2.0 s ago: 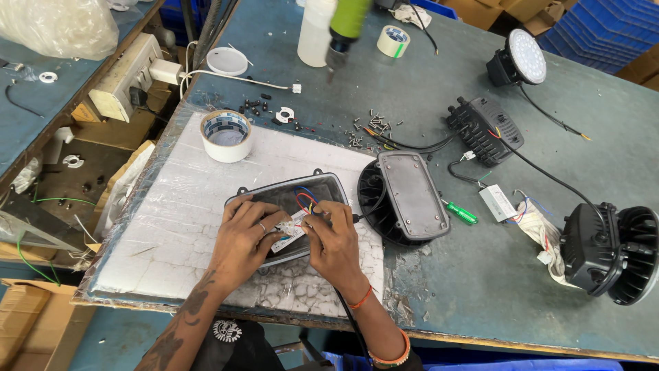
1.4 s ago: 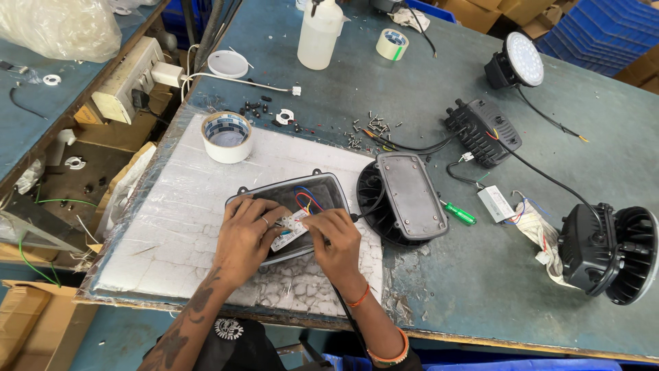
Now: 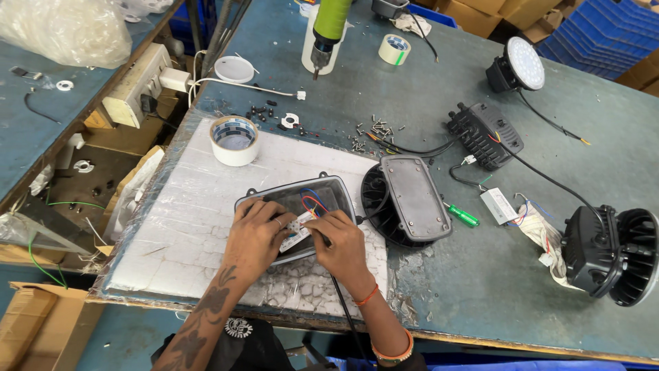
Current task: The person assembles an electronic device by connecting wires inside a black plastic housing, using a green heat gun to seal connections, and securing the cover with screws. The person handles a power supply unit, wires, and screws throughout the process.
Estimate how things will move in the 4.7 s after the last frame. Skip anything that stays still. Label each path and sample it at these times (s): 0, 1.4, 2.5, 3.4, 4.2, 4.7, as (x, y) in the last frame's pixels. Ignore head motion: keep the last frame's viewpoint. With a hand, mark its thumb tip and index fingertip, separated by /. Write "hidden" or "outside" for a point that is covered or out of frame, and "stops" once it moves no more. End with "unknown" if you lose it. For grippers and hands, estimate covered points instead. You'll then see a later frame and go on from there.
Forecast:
green hanging electric screwdriver: (328, 26) outside (349, 152) (346, 163) (361, 176) (364, 175)
right hand: (313, 229)/(306, 225) outside (365, 171)/(335, 154) (351, 187)/(322, 170) (366, 197)/(333, 174) (371, 196)/(339, 172)

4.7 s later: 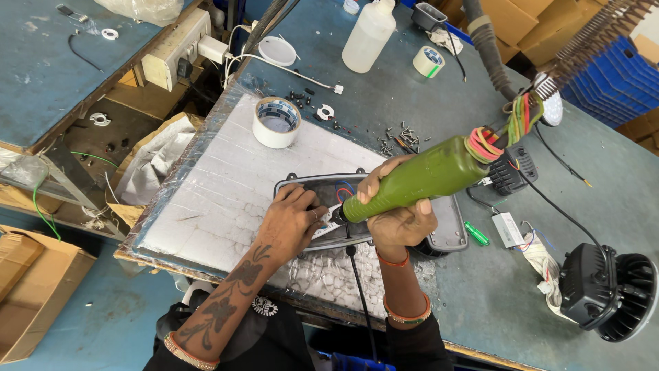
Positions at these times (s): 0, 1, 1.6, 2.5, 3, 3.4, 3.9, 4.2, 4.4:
green hanging electric screwdriver: (420, 179) (401, 156) (405, 139) (503, 47) stops
right hand: (427, 199)/(394, 172) (418, 203)/(377, 177) (427, 225)/(374, 190) (345, 224)/(346, 215) (337, 232)/(342, 226) (343, 230)/(343, 226) (344, 231)/(347, 225) (348, 233)/(342, 224) (341, 229)/(340, 221)

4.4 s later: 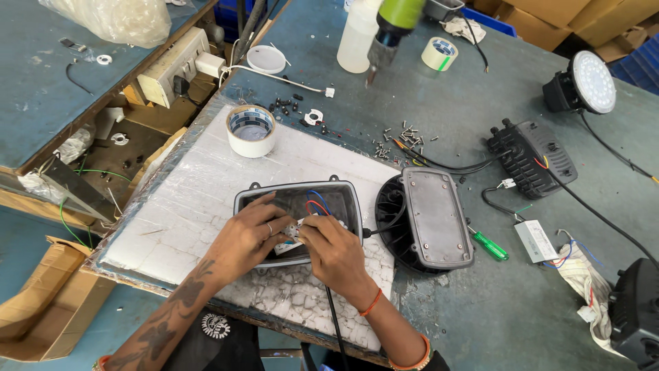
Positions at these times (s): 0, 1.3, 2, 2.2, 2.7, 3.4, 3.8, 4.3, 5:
left hand: (282, 239)/(293, 220) (264, 235)/(266, 217) (274, 195)/(283, 184) (289, 174)/(298, 167) (263, 174)/(269, 161) (237, 161)/(254, 156) (245, 163)/(262, 159) (289, 197)/(295, 191) (284, 197)/(288, 190)
right hand: (305, 239)/(301, 230) (335, 212)/(333, 207) (332, 214)/(330, 210) (332, 213)/(331, 208) (359, 195)/(359, 192) (352, 197)/(352, 194) (352, 198)/(350, 194) (352, 197)/(351, 193) (445, 251)/(453, 246)

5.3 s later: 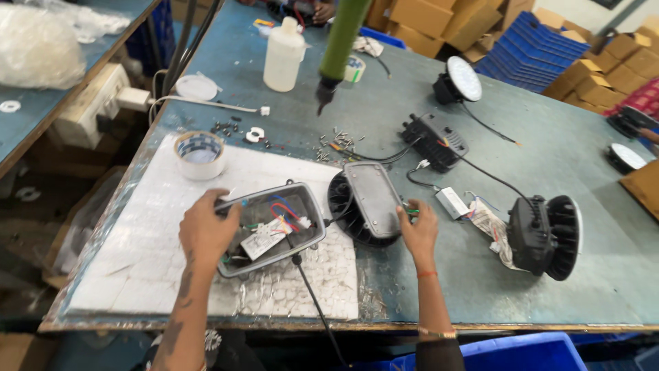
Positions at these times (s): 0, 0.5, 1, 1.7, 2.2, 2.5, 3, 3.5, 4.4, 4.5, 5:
black housing cover with grey interior: (268, 229) (275, 227) (182, 226) (191, 229) (175, 236) (171, 246) (171, 249) (174, 240) (166, 251) (167, 255) (158, 245)
white power supply unit with wires: (265, 238) (274, 237) (194, 234) (196, 237) (180, 253) (175, 259) (174, 259) (174, 256) (174, 251) (175, 252) (175, 236)
round black lamp body with grey plate: (368, 203) (375, 202) (336, 203) (309, 227) stops
left hand: (239, 205)/(225, 193) (251, 206)/(233, 212) (137, 219)/(126, 218) (147, 239)/(138, 232) (144, 248)/(137, 239) (146, 251)/(136, 240) stops
right hand: (398, 208)/(409, 202) (401, 196)/(402, 202) (367, 201)/(365, 206) (252, 216)/(251, 210) (200, 250)/(190, 238) (204, 257)/(191, 239) (202, 265)/(205, 258) (192, 277)/(188, 269) (220, 273)/(200, 265) (230, 264)/(202, 269) (213, 278)/(185, 233)

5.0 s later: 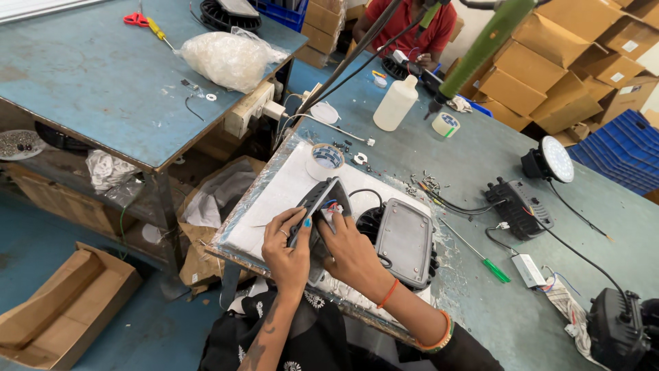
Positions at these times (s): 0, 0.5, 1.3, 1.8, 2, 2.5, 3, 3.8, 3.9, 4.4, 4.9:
black housing cover with grey interior: (319, 218) (319, 227) (374, 196) (339, 197) (333, 193) (333, 188) (336, 188) (344, 192) (344, 190) (349, 192) (337, 194)
white power supply unit with wires: (332, 215) (392, 215) (432, 245) (434, 244) (434, 244) (434, 244) (434, 244) (434, 244) (434, 244) (434, 244) (438, 239)
left hand: (306, 223)/(303, 212) (304, 222)/(301, 210) (375, 216)/(381, 200) (333, 174)/(330, 165) (330, 163)/(325, 159) (337, 151)/(330, 149) (330, 156)/(322, 155) (334, 156)/(328, 156) (335, 153)/(329, 153) (346, 158)/(342, 152) (346, 172)/(351, 159)
right hand: (332, 261)/(323, 219) (406, 227)/(395, 210) (434, 245)/(436, 245) (361, 299)/(358, 265) (357, 281)/(356, 249) (357, 233)/(362, 228) (366, 221)/(368, 224) (371, 231)/(376, 230) (370, 244)/(376, 244) (372, 234)/(376, 232) (397, 261)/(414, 237)

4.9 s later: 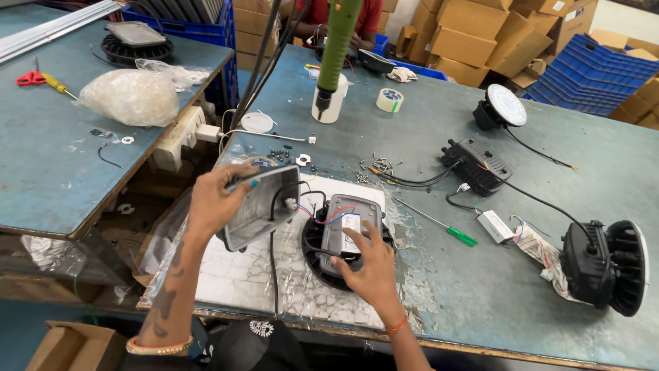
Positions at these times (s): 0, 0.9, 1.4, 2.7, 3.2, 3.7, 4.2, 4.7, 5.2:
black housing cover with grey interior: (261, 206) (274, 221) (276, 242) (275, 251) stops
white power supply unit with wires: (351, 233) (360, 228) (363, 225) (368, 223) (361, 213) (358, 217) (357, 220) (357, 222) (353, 210)
left hand: (252, 184)/(255, 169) (278, 238)/(294, 221) (292, 297)/(303, 262) (355, 251)/(376, 236) (347, 257)/(367, 242) (363, 273)/(360, 252) (367, 264)/(367, 261) (357, 254)/(348, 244) (307, 248)/(274, 203)
right hand: (333, 261)/(346, 230) (355, 238)/(360, 221) (356, 240)/(359, 221) (380, 268)/(379, 262) (375, 250)/(372, 234) (348, 236)/(361, 212) (350, 235)/(360, 217) (349, 235)/(362, 219) (347, 227)/(339, 218)

